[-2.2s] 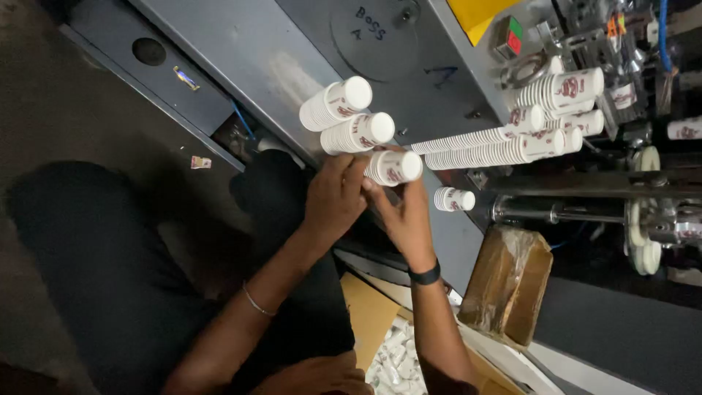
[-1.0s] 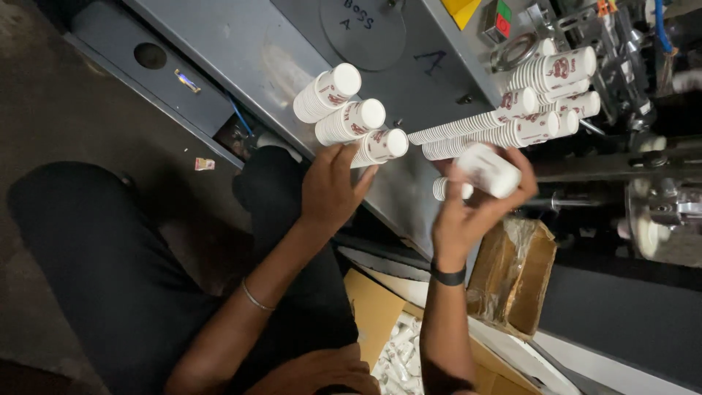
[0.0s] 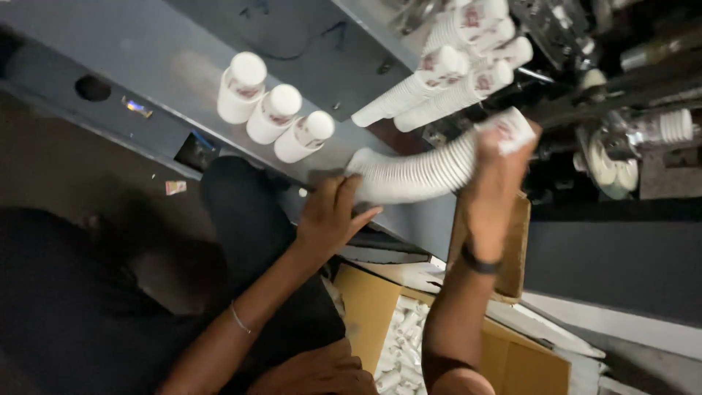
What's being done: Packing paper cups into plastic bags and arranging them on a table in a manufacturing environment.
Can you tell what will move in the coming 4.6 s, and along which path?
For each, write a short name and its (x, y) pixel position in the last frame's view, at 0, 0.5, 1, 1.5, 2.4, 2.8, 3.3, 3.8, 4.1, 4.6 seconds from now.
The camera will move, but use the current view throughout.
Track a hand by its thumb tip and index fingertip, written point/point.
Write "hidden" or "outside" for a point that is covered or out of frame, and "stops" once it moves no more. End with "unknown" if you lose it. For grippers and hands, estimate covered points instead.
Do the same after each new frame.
paper cup stack: (422, 173) (381, 156) (332, 155) stops
paper cup stack: hidden hidden (387, 180) (361, 181) (357, 172) stops
paper cup stack: hidden hidden hidden hidden (425, 202) (382, 194) (382, 198) (381, 187) stops
paper cup stack: hidden hidden hidden hidden hidden (522, 219) (495, 215) (413, 215) (401, 214) (402, 204)
small stack of spare cups: hidden hidden hidden hidden hidden hidden hidden hidden (482, 207) (421, 161)
left hand: (376, 212)/(356, 178) (344, 184)/(322, 162) (368, 205)/(343, 180) (362, 204)/(342, 180) (376, 220)/(369, 197) (385, 219)/(366, 199) (378, 217)/(366, 197) (392, 229)/(385, 210) (393, 232)/(382, 216) (394, 231)/(388, 214)
right hand: (478, 135)/(498, 122) (345, 177)/(370, 135) (381, 192)/(407, 157) (427, 164)/(480, 141) (400, 217)/(414, 191) (439, 218)/(471, 189) (418, 220)/(434, 194) (403, 233)/(429, 200) (444, 216)/(489, 193) (528, 241)/(534, 229)

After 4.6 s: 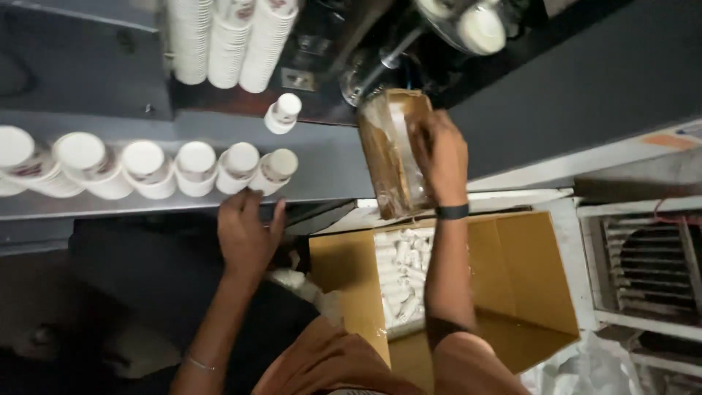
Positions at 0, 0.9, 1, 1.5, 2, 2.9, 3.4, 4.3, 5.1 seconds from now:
paper cup stack: (274, 171) (274, 171) (274, 171) (274, 171) (274, 171) (274, 171) (274, 171) (259, 221) (212, 287)
clear plastic bag: hidden (431, 166) (426, 158) (337, 233) (254, 291) (109, 326) (140, 304) (260, 211) (216, 289)
left hand: (281, 203)/(259, 192) (421, 179)/(417, 178) (402, 170)/(401, 170) (330, 211)/(301, 233) (215, 321)/(219, 303) (147, 371)/(149, 378) (131, 355)/(117, 357) (237, 252)/(237, 223) (257, 296)/(254, 290)
right hand: (412, 131)/(411, 116) (450, 154)/(462, 150) (445, 150)/(463, 137) (344, 217)/(352, 207) (273, 256)/(274, 258) (154, 349)/(156, 287) (197, 345)/(209, 342) (263, 261)/(269, 254) (418, 131)/(414, 121)

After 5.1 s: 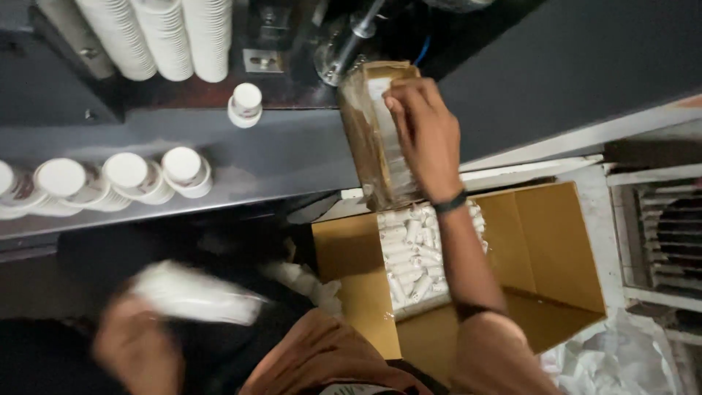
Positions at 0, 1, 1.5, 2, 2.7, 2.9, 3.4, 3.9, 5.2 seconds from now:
paper cup stack: (186, 172) (186, 172) (186, 172) (186, 172) (186, 172) (186, 172) (186, 172) (232, 252) hidden
clear plastic bag: hidden (276, 237) (198, 282) (161, 360) (138, 355) (123, 355) (56, 264) (226, 252) hidden
left hand: (243, 298)/(243, 292) (245, 261)/(258, 259) (175, 364)/(187, 365) (145, 375)/(54, 351) (154, 370)/(146, 385) (95, 366)/(86, 366) (143, 252)/(141, 239) (202, 288)/(184, 272) (383, 181)/(339, 122)
right hand: (395, 107)/(391, 95) (279, 195)/(301, 160) (243, 234)/(256, 186) (200, 328)/(161, 258) (160, 373)/(177, 344) (167, 354)/(182, 349) (184, 164)/(158, 164) (189, 361)/(187, 347) (403, 158)/(406, 148)

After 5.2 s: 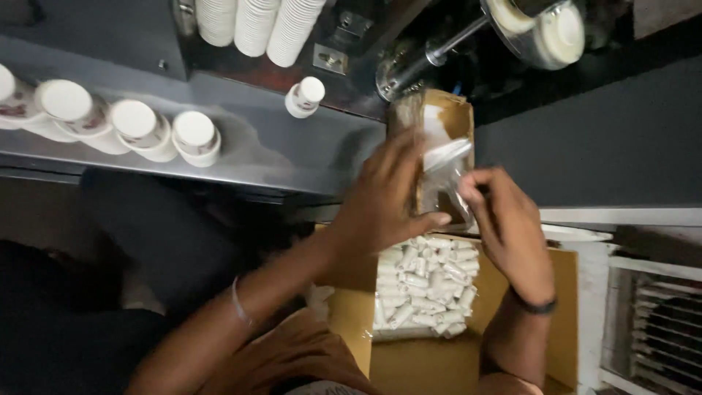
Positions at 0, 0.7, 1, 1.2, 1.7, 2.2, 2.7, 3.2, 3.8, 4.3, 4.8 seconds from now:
paper cup stack: (196, 138) (196, 138) (196, 138) (196, 138) (196, 138) (209, 165) (242, 232) (266, 281) hidden hidden hidden
clear plastic bag: (448, 176) (327, 213) (177, 275) (191, 295) (172, 262) (201, 174) (168, 231) (269, 281) hidden hidden hidden
clear plastic bag: hidden hidden hidden hidden hidden hidden hidden (284, 187) (229, 269) (211, 275) (146, 244)
left hand: (451, 207)/(426, 140) (301, 231)/(302, 225) (93, 274)/(103, 279) (222, 328)/(191, 339) (214, 290)/(220, 293) (198, 221)/(204, 184) (170, 301)/(186, 278) (215, 295)/(223, 283) (226, 293)/(226, 286) (188, 295)/(175, 298) (151, 268)/(137, 256)
right hand: (467, 190)/(472, 182) (329, 207)/(339, 183) (275, 260)/(279, 250) (235, 305)/(244, 287) (213, 307)/(218, 290) (238, 156)/(227, 132) (144, 315)/(144, 308) (246, 291)/(237, 228) (239, 258)/(236, 249) (241, 290)/(243, 279) (171, 258)/(173, 251)

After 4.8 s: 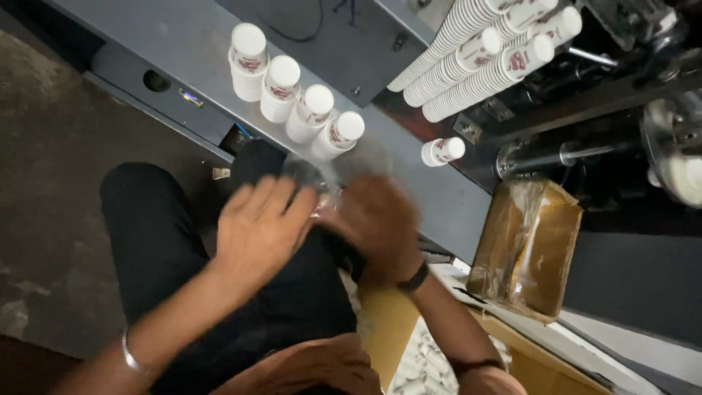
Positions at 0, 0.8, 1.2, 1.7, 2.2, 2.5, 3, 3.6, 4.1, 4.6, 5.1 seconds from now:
paper cup stack: (337, 135) (335, 241) (307, 254) hidden hidden hidden hidden hidden hidden hidden hidden
paper cup stack: hidden hidden hidden hidden (339, 176) (350, 138) (338, 137) (336, 138) (341, 119) stops
small stack of spare cups: hidden hidden hidden hidden hidden hidden (418, 141) (383, 128) (458, 133) hidden hidden
paper cup stack: hidden hidden hidden hidden hidden hidden hidden hidden hidden (505, 63) (436, 140)
clear plastic bag: (316, 192) (333, 228) (311, 253) hidden hidden hidden hidden hidden hidden hidden hidden
left hand: (312, 213)/(309, 199) (330, 227)/(339, 209) (291, 221)/(295, 222) (390, 245)/(384, 242) (280, 150)/(271, 99) (340, 170)/(315, 135) (342, 159)/(306, 132) (341, 158)/(307, 134) (347, 163)/(328, 141) (404, 183)/(383, 149) (377, 173)/(353, 143)
right hand: (325, 212)/(327, 208) (332, 233)/(336, 223) (508, 213)/(556, 183) (699, 116)/outside (384, 220)/(399, 161) (335, 151)/(353, 108) (391, 155)/(437, 125) (341, 142)/(388, 96) (443, 138)/(484, 130) (515, 45)/(598, 19) (378, 158)/(387, 130)

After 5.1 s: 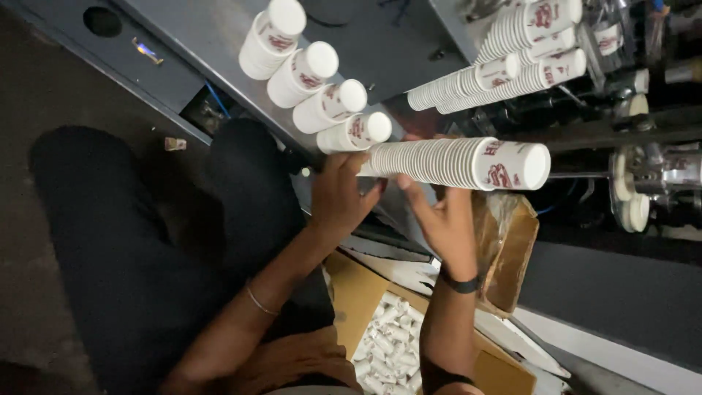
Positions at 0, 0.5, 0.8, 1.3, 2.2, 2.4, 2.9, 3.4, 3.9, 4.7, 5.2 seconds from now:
paper cup stack: (450, 163) (373, 158) (380, 150) stops
paper cup stack: hidden (556, 183) (419, 185) (400, 183) (398, 174) (398, 174) (398, 174) (398, 174) (398, 174) (398, 174) (394, 187)
small stack of spare cups: hidden hidden hidden (446, 157) (449, 135) stops
clear plastic bag: hidden hidden hidden hidden (576, 289) (600, 308) (547, 271) (438, 270) (258, 203) (322, 236) (405, 208)
left hand: (381, 183)/(363, 153) (389, 193)/(365, 166) (390, 205)/(380, 179) (385, 203)/(369, 180) (544, 307)/(545, 255) (566, 306)/(553, 300) (508, 273)/(502, 267) (443, 270)/(419, 275) (144, 246)/(159, 262) (315, 254)/(315, 248) (365, 235)/(380, 217)
right hand: (400, 179)/(411, 151) (450, 184)/(493, 148) (403, 199)/(436, 162) (434, 166)/(462, 153) (596, 303)/(603, 300) (633, 310)/(644, 309) (500, 264)/(523, 239) (407, 300)/(417, 270) (418, 264)/(406, 264) (343, 270)/(350, 262) (403, 235)/(408, 223)

